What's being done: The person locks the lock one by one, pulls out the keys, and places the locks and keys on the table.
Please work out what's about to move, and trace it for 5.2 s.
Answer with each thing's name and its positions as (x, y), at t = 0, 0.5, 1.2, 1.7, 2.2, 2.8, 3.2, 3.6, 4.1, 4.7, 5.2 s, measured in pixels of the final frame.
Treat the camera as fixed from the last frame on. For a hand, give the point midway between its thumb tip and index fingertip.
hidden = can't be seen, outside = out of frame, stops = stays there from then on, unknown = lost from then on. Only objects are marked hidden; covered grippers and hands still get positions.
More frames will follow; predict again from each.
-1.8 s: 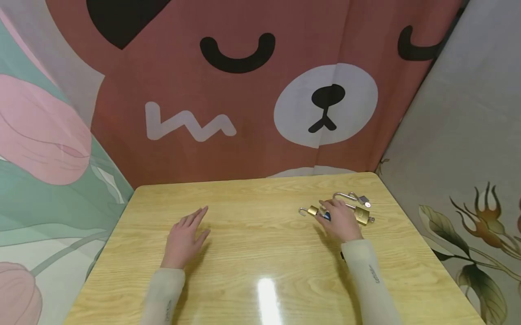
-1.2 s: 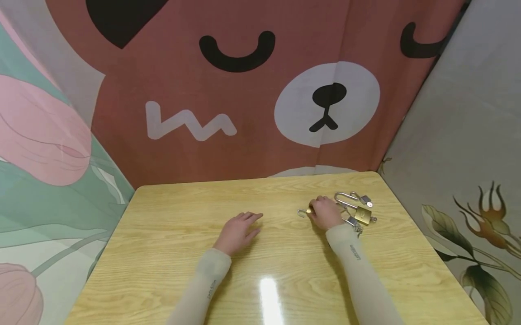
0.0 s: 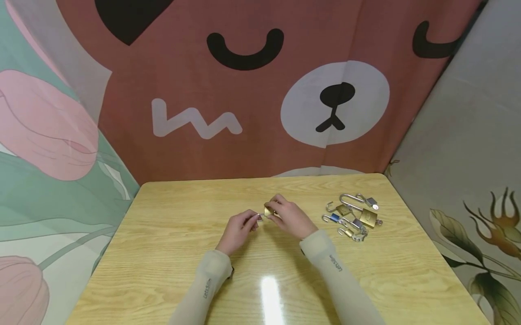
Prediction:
right hand: (268, 211) (268, 211) (268, 211) (267, 212) (266, 211) (266, 211) (267, 210) (270, 213) (269, 218) (270, 220) (276, 220)

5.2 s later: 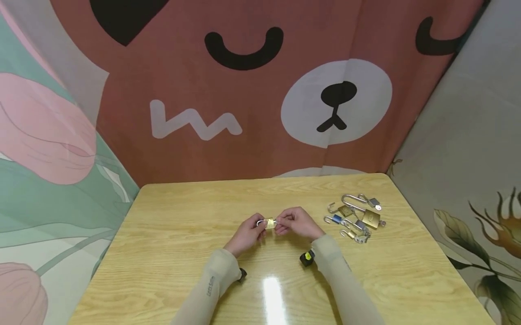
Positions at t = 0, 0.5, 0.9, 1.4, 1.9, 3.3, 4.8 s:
small brass padlock: (269, 224) (272, 222) (270, 222) (270, 220) (267, 219) (258, 219) (263, 221)
right hand: (278, 222) (280, 221) (278, 220) (278, 220) (275, 220) (279, 227) (265, 223)

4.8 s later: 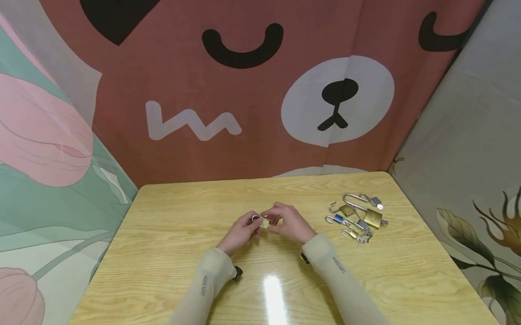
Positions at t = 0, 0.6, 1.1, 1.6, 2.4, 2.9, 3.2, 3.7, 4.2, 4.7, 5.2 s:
blue padlock: (338, 218) (338, 218) (338, 218) (338, 218) (338, 218) (337, 217) (337, 217) (336, 216) (301, 211) (273, 218) (267, 217)
left hand: (264, 222) (267, 225) (266, 224) (269, 232) (269, 234) (269, 232) (271, 230) (273, 228) (274, 222) (268, 221) (262, 215)
right hand: (265, 223) (264, 223) (267, 226) (268, 229) (268, 227) (308, 209) (332, 215) (337, 216) (303, 211) (273, 217) (269, 216)

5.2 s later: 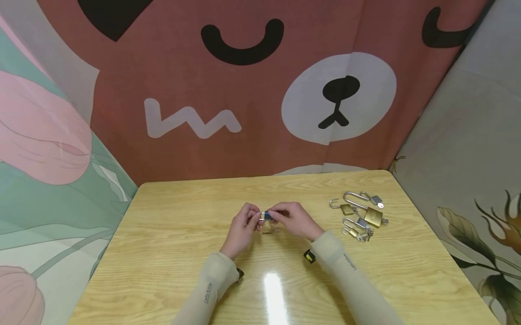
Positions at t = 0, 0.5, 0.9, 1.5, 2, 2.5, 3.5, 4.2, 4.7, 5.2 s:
blue padlock: (267, 216) (267, 216) (268, 216) (267, 214) (267, 213) (267, 216) (256, 215) (258, 216) stops
blue padlock's key: hidden hidden hidden hidden hidden (272, 217) (283, 207) (275, 212) stops
right hand: (269, 215) (269, 215) (269, 216) (266, 215) (266, 213) (272, 216) (286, 211) (276, 212) (276, 205) (260, 218)

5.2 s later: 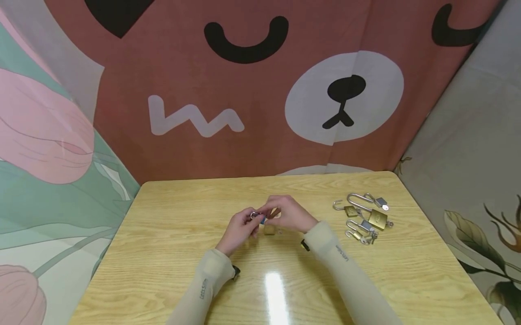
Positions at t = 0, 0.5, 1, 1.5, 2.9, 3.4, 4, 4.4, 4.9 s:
blue padlock: (262, 219) (262, 218) (265, 217) (267, 209) stops
medium brass padlock: (351, 211) (351, 211) (351, 211) (351, 211) (351, 211) (349, 207) (343, 203) (302, 210) (278, 219)
left hand: (266, 218) (269, 221) (267, 218) (265, 214) (272, 221) (286, 223) (286, 222) (282, 214) (273, 213)
right hand: (262, 219) (261, 219) (263, 217) (266, 210) (301, 200) (348, 211) (340, 209) (301, 216) (276, 225)

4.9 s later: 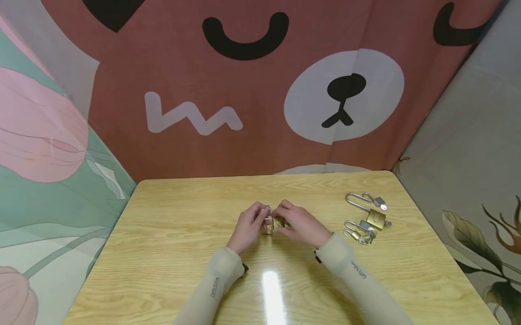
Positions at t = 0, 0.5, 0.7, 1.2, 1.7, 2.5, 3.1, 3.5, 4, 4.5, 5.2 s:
medium brass padlock: (277, 218) (275, 214) (277, 212) (274, 213) (273, 213) (277, 214) (274, 212) (274, 212) (263, 208) (265, 210) (266, 212)
medium brass padlock's key: hidden hidden hidden hidden hidden hidden hidden (281, 214) (296, 205) (296, 208) (302, 209)
right hand: (275, 225) (277, 214) (281, 213) (276, 215) (275, 216) (277, 215) (278, 216) (281, 218) (298, 209) (300, 208) (304, 208)

